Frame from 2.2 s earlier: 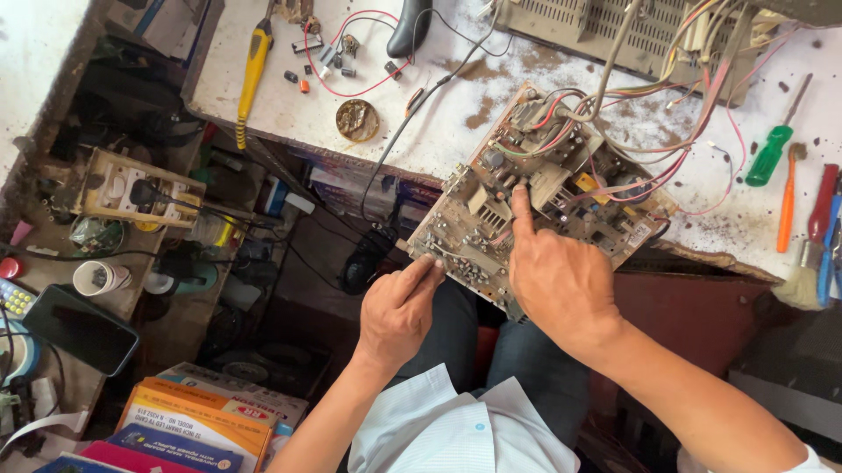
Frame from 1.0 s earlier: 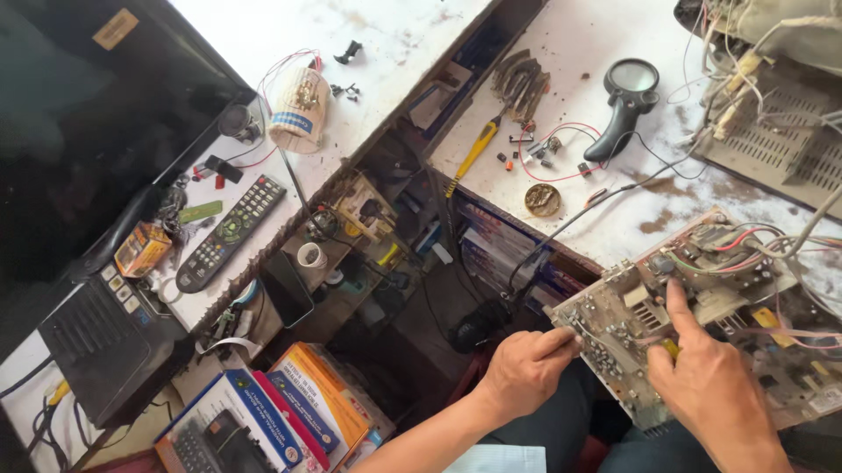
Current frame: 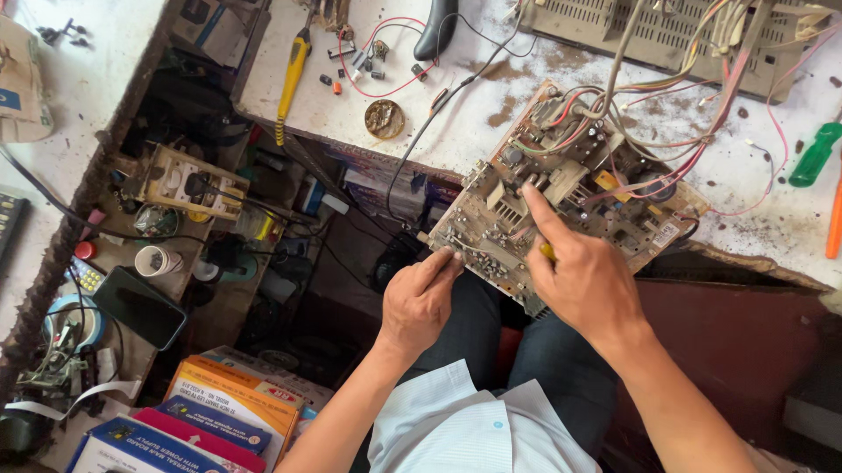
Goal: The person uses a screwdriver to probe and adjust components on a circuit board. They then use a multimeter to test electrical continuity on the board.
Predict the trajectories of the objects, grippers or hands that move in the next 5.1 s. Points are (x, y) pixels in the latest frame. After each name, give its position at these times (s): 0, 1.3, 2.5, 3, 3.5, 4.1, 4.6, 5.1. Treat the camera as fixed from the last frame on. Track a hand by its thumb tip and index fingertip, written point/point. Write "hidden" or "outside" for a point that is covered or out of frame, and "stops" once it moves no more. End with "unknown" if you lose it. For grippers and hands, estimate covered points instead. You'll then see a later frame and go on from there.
large green and brown circuit board: (566, 200) (578, 214) (576, 236) (635, 267) (631, 305) (780, 333) (740, 254) (675, 175)
small yellow screwdriver: (546, 250) hidden hidden hidden (579, 365) outside outside (791, 255)
left hand: (452, 274)/(460, 255) (449, 273)/(459, 257) (440, 276)/(465, 245) (504, 286)/(510, 276) (492, 287)/(494, 277) (466, 191)/(496, 174) (556, 135)/(591, 116) (603, 64)/(600, 37)
right hand: (538, 245)/(533, 189) (511, 157)/(508, 160) unknown

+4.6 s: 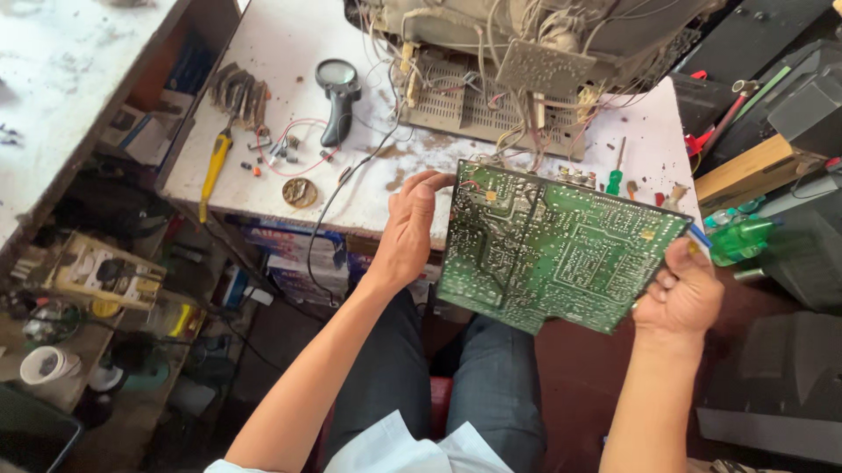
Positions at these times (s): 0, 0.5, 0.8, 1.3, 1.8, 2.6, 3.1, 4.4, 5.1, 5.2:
large green and brown circuit board: (553, 247) (516, 211) (510, 217) (513, 218) (502, 206) stops
small yellow screwdriver: (648, 274) (611, 257) (596, 251) (600, 264) (579, 288) (628, 305) (612, 253) (527, 180) (576, 231) (577, 249)
left hand: (425, 187)/(452, 177) (447, 143)/(447, 129) (463, 307)/(455, 329) (466, 302)/(480, 310) (469, 297)/(480, 309) (455, 322)/(466, 331) (403, 345)/(409, 350) stops
right hand: (681, 235)/(676, 230) (611, 187)/(603, 195) (612, 201)/(603, 208) (609, 217)/(597, 218) (582, 227)/(575, 228) (673, 281)/(636, 297) (615, 268)/(620, 250) (525, 192)/(534, 182) (579, 241)/(585, 232) (582, 260)/(586, 246)

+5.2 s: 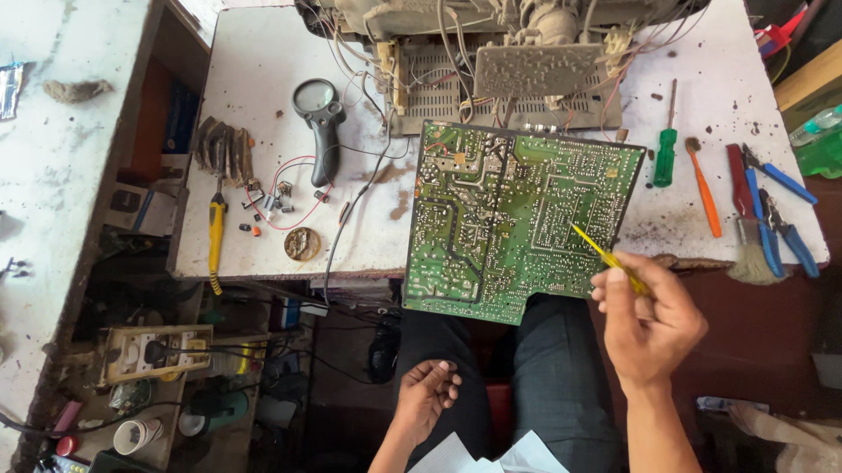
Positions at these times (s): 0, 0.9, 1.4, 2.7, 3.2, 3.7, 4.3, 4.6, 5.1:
small yellow screwdriver: (610, 259) (659, 299) (656, 299) (639, 290) (610, 281) (648, 288) (671, 261) (695, 219) (658, 171)
left hand: (444, 362)/(451, 367) (444, 361)/(451, 367) (445, 360)/(450, 365) (441, 361)/(448, 365) (441, 362)/(448, 367) (442, 362)/(448, 367) (440, 357)/(446, 362) (436, 358)/(443, 360) (427, 374)/(432, 378)
right hand: (619, 272)/(621, 254) (659, 301)/(664, 292) (660, 302)/(661, 297) (644, 294)/(647, 288) (616, 290)/(622, 273) (653, 299)/(660, 288) (671, 274)/(679, 260) (693, 221)/(701, 214) (658, 176)/(666, 172)

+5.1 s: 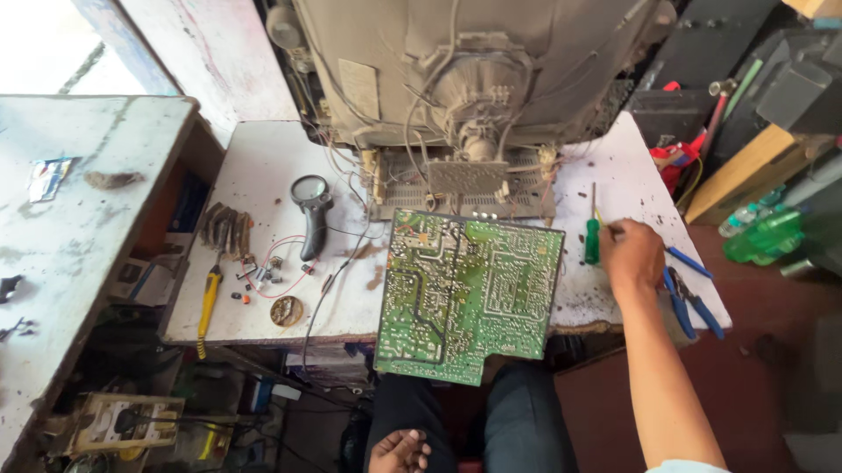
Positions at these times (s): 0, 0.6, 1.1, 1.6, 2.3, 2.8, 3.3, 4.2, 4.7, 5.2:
yellow analog multimeter: hidden outside outside outside (670, 416) (661, 314) (623, 260) (640, 286) stops
red test probe with lead: hidden hidden hidden hidden hidden (712, 434) (827, 440) (654, 402) (469, 339) (405, 367)
black test probe with lead: hidden hidden hidden hidden hidden hidden (797, 411) (658, 374) outside outside
left hand: (417, 429)/(422, 434) (385, 387)/(390, 390) (422, 390)/(423, 386) outside (651, 410)/(631, 363) (624, 269)/(613, 267) (603, 206)/(579, 218) (662, 417)/(664, 413) (470, 346)/(485, 340) (397, 361)/(410, 358)
right hand: (603, 228)/(610, 225) (651, 431)/(666, 432) outside outside (693, 381)/(663, 371) outside/(741, 459) outside (675, 425)/(660, 411) outside outside

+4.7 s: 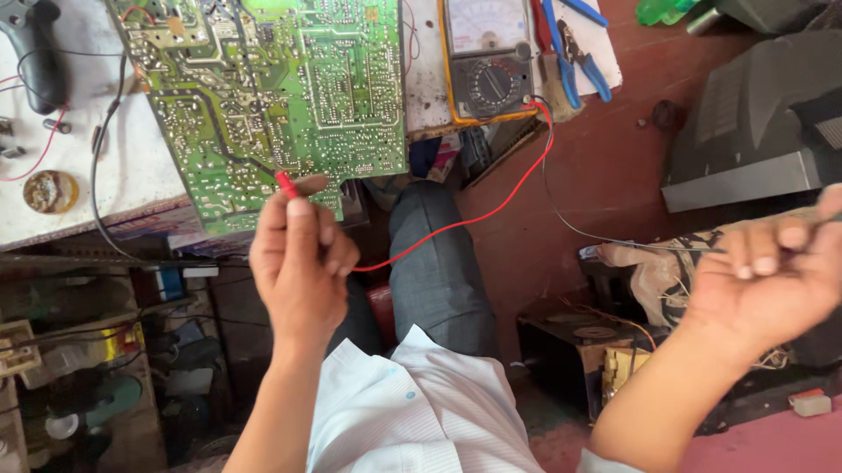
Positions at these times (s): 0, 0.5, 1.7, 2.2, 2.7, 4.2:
red test probe with lead: (293, 194) (213, 250) (337, 283) (311, 294) (356, 310) (339, 314)
black test probe with lead: (805, 227) outside hidden hidden hidden outside
left hand: (298, 204)/(318, 191) (199, 246)/(216, 237) (346, 280)/(352, 282) (321, 294)/(328, 292) (357, 306)/(359, 304) (351, 294)/(349, 293)
right hand: (826, 234)/(813, 227) outside unknown

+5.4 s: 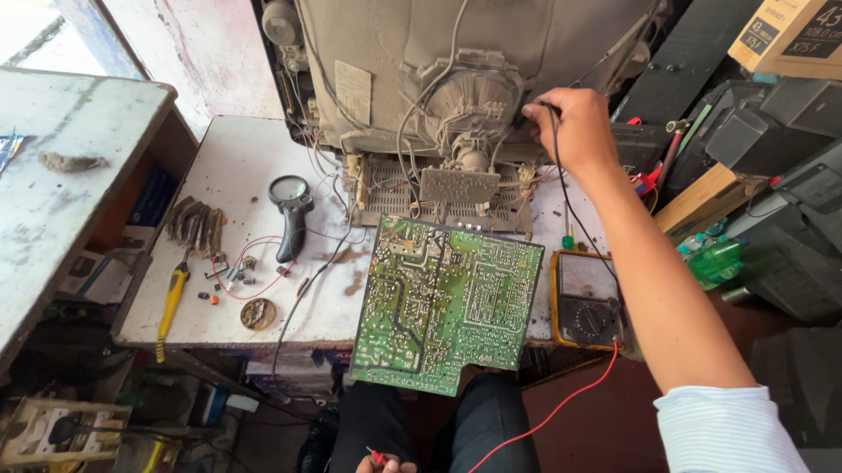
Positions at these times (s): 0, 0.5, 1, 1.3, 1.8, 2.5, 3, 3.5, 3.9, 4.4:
red test probe with lead: (382, 460) (433, 441) (504, 255) (504, 237) (496, 240) (496, 242) (515, 241) (519, 249) (450, 372) (427, 437)
left hand: (399, 442)/(397, 437) (439, 442)/(438, 437) (447, 406)/(452, 410) (424, 445)/(428, 455) (417, 453)/(419, 464) (408, 452)/(403, 467) (407, 457)/(405, 469) (399, 460)/(397, 471) (402, 456)/(403, 458) (411, 434)/(430, 424)
right hand: (531, 113)/(530, 109) (524, 326)/(514, 306) (509, 281)/(510, 266) (499, 246)/(504, 237) (491, 249)/(496, 241) (489, 249)/(492, 239) (520, 262)/(530, 247) (524, 267)/(522, 253) (465, 379)/(459, 368) (464, 446)/(465, 438)

